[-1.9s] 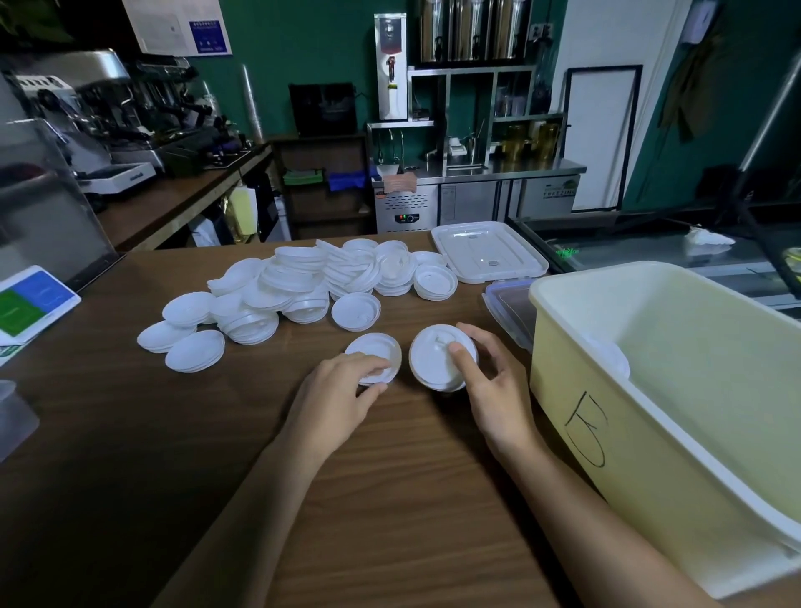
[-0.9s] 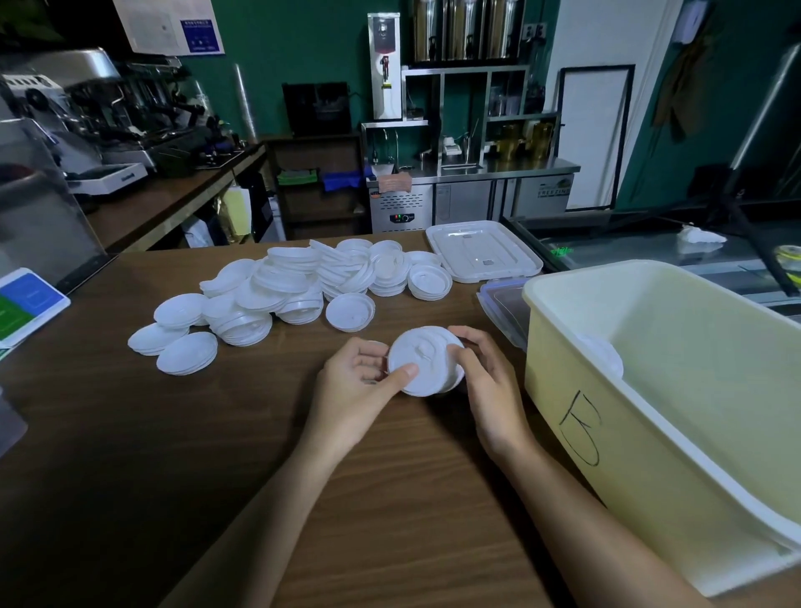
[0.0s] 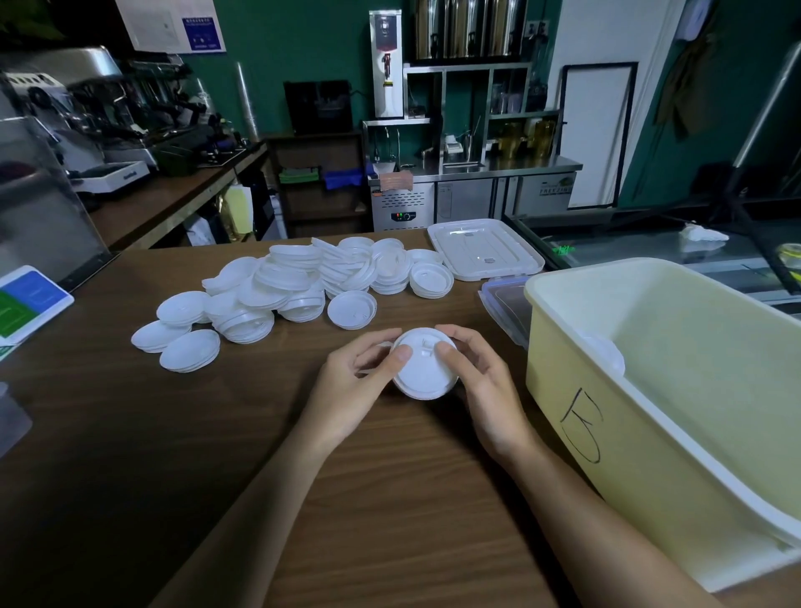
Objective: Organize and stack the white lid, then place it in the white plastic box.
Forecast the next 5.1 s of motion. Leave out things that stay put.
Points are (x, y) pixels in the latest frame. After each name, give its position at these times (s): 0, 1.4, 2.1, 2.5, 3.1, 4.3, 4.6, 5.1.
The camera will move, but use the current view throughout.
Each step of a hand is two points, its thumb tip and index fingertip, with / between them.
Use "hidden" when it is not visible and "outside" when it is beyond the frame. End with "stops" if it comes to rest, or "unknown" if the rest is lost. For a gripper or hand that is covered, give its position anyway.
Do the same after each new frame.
stack of white cup lids: (424, 365) (437, 351) (423, 362) (426, 366) (421, 366) (435, 352) (432, 359) (429, 363)
white cup lid: hidden (371, 342) (423, 360) (426, 364) (421, 364) hidden hidden hidden
white cup lid: (352, 310) (352, 310) (352, 310) (352, 310) (352, 310) (364, 320) (408, 347) (429, 359)
left hand: (410, 349)/(405, 332) (370, 341)/(370, 325) (406, 354)/(402, 331) (407, 351)/(407, 343) (393, 346)/(393, 333) (343, 329)/(344, 295) (381, 343)/(391, 309) (402, 348)/(413, 325)
right hand: (440, 346)/(434, 331) (443, 344)/(450, 321) (429, 352)/(430, 331) (438, 350)/(429, 334) (425, 356)/(430, 332) (443, 346)/(447, 319) (442, 342)/(436, 320) (441, 343)/(431, 333)

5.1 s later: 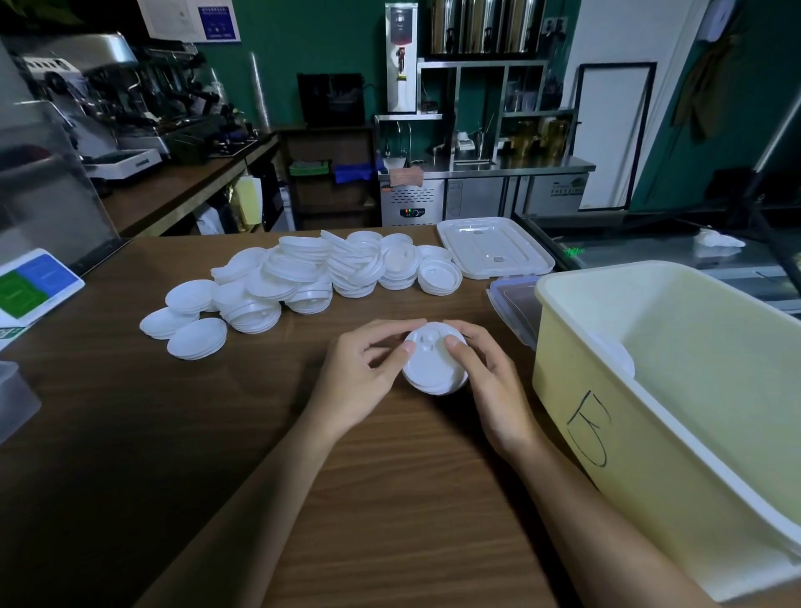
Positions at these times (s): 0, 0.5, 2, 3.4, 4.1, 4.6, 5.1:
stack of white cup lids: (436, 360) (434, 362) (419, 345) (419, 346) (420, 346) (420, 342) (434, 337)
left hand: (409, 344)/(420, 321) (414, 344)/(423, 328) (296, 319)/(302, 308) (384, 328)/(393, 317) (396, 328)/(402, 315) (406, 345)/(402, 314) (408, 398)/(395, 343)
right hand: (449, 340)/(438, 330) (454, 340)/(437, 328) (422, 338)/(428, 315) (430, 332)/(426, 316) (432, 330)/(426, 314) (432, 327)/(429, 312) (441, 323)/(445, 308)

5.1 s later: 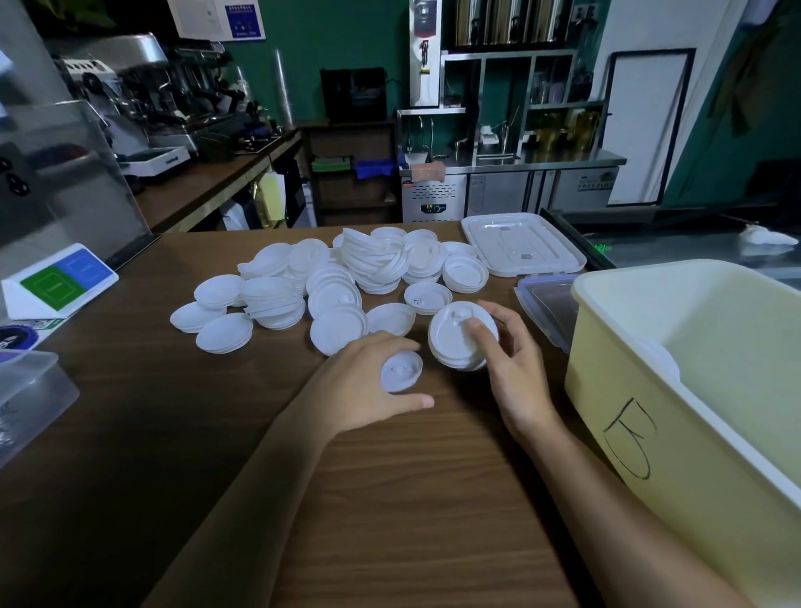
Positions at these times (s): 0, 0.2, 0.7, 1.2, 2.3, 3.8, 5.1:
stack of white cup lids: (462, 336) (462, 337) (459, 340) (459, 339) (445, 346) (461, 340) (443, 348)
white cup lid: (399, 370) (401, 362) (406, 331) (420, 340) (444, 344) hidden hidden
white cup lid: (389, 320) (389, 320) (389, 320) (389, 320) (389, 320) (408, 326) (443, 344)
left hand: (435, 399)/(421, 342) (411, 373)/(418, 346) (417, 327)/(408, 305) (418, 325)/(420, 336) (435, 335)/(424, 318) (382, 324)/(399, 289) (430, 332)/(434, 323)
right hand: (469, 322)/(473, 306) (470, 323)/(473, 308) (460, 335)/(469, 315) (461, 323)/(459, 304) (450, 334)/(449, 312) (460, 329)/(462, 308) (458, 330)/(445, 314)

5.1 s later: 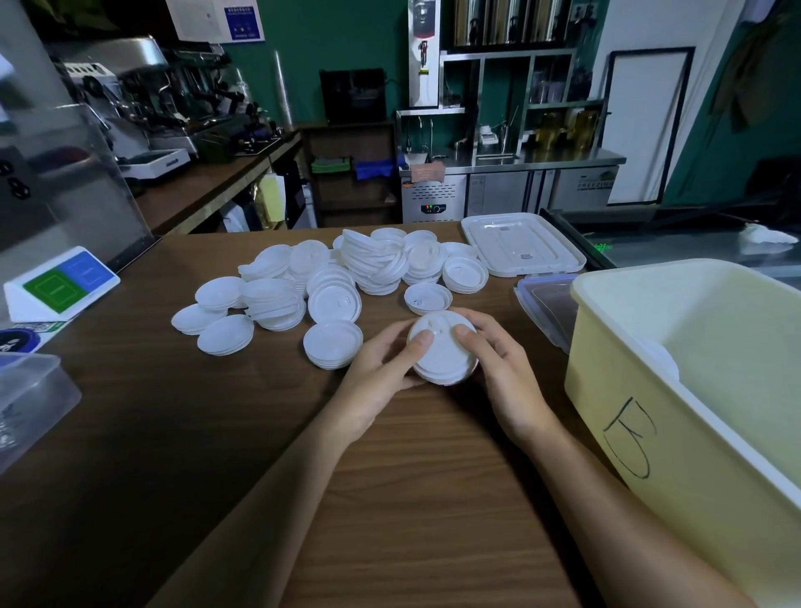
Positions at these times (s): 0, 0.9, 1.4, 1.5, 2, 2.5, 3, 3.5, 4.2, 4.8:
stack of white cup lids: (443, 349) (425, 396) (520, 292) (592, 268) (721, 322) (718, 375) (709, 427) (702, 436) (694, 407) (708, 392)
left hand: (430, 333)/(434, 324) (425, 395)/(414, 358) (575, 273)/(562, 230) (763, 298)/(678, 198) outside outside/(779, 341) outside/(722, 396) outside/(741, 388) (788, 424)/(696, 365) (539, 346)/(510, 295)
right hand: (458, 331)/(445, 315) (446, 386)/(435, 364) (624, 244)/(578, 236) (737, 212)/(668, 212) outside/(800, 313) outside/(797, 292) outside/(770, 291) (794, 321)/(755, 292) outside/(766, 289) (596, 310)/(567, 262)

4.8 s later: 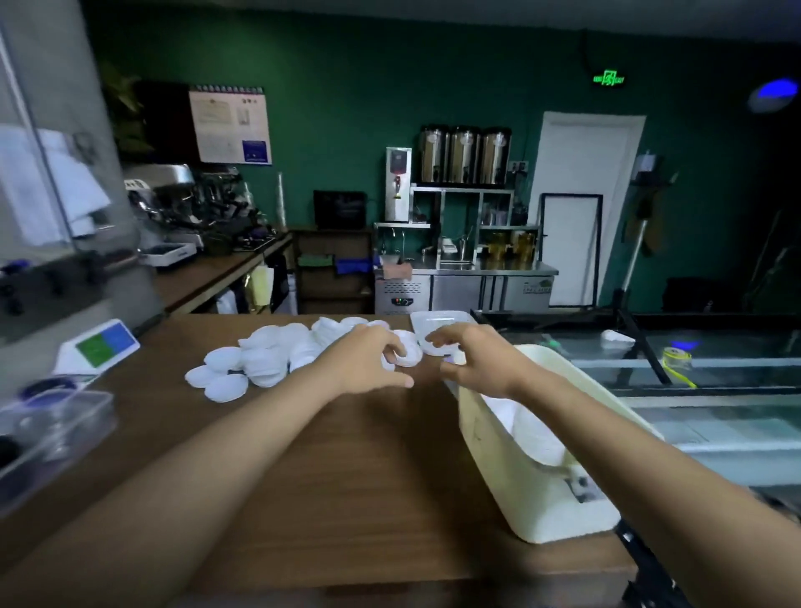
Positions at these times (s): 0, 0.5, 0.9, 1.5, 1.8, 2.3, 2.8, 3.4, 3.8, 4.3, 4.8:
stack of white cup lids: (306, 395) (309, 395) (315, 399) (335, 395) (350, 390) (356, 390) (360, 390) (334, 408) (335, 410) (339, 406) (364, 391)
white cup lid: hidden hidden hidden (310, 401) (312, 403) (313, 392) (321, 388) (329, 399) (331, 402) (335, 399) hidden
left hand: (414, 381)/(405, 357) (304, 415)/(301, 394) (304, 412)/(310, 409) (327, 406)/(322, 376) (307, 422)/(311, 411) (314, 409)/(309, 400) (315, 399)/(312, 384) (319, 396)/(318, 375) (322, 397)/(324, 377) (324, 402)/(320, 382) (307, 404)/(311, 402)
right hand: (439, 363)/(432, 341) (344, 432)/(345, 401) (338, 415)/(339, 392) (341, 398)/(343, 394) (349, 393)/(355, 383) (354, 393)/(359, 379) (357, 386)/(364, 371) (337, 391)/(333, 383) (340, 392)/(336, 381) (343, 390)/(339, 379) (368, 379)/(372, 370)

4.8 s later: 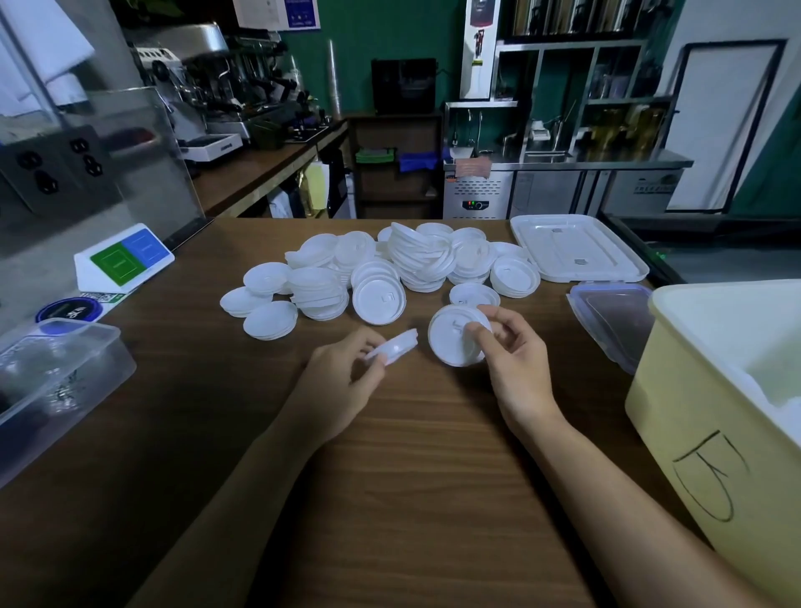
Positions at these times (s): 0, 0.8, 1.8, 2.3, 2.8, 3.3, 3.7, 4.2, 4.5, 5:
stack of white cup lids: (458, 335) (427, 360) (438, 348) (452, 343) (490, 359) (494, 353) (483, 352) (504, 356) (504, 355) (503, 347)
white cup lid: (392, 347) (424, 361) (441, 346) hidden hidden hidden hidden hidden hidden hidden
white cup lid: (378, 300) (378, 300) (378, 300) (378, 306) (417, 331) (470, 348) (484, 350) hidden hidden hidden
white cup lid: hidden hidden hidden hidden (426, 343) (425, 346) (424, 349) (424, 340) (433, 339) (423, 326)
left hand: (379, 358)/(385, 355) (402, 362)/(394, 342) (400, 343)/(399, 318) (376, 334)/(387, 317) (423, 358)/(409, 347) (448, 339)/(451, 323) (453, 343)/(447, 331) (426, 370)/(421, 364) (443, 365)/(423, 357) (440, 347)/(424, 331)
right hand: (471, 324)/(477, 309) (434, 344)/(432, 330) (449, 336)/(449, 317) (460, 327)/(463, 309) (504, 350)/(499, 330) (507, 335)/(500, 319) (497, 338)/(499, 313) (497, 354)/(506, 329) (503, 343)/(508, 324) (513, 336)/(511, 317)

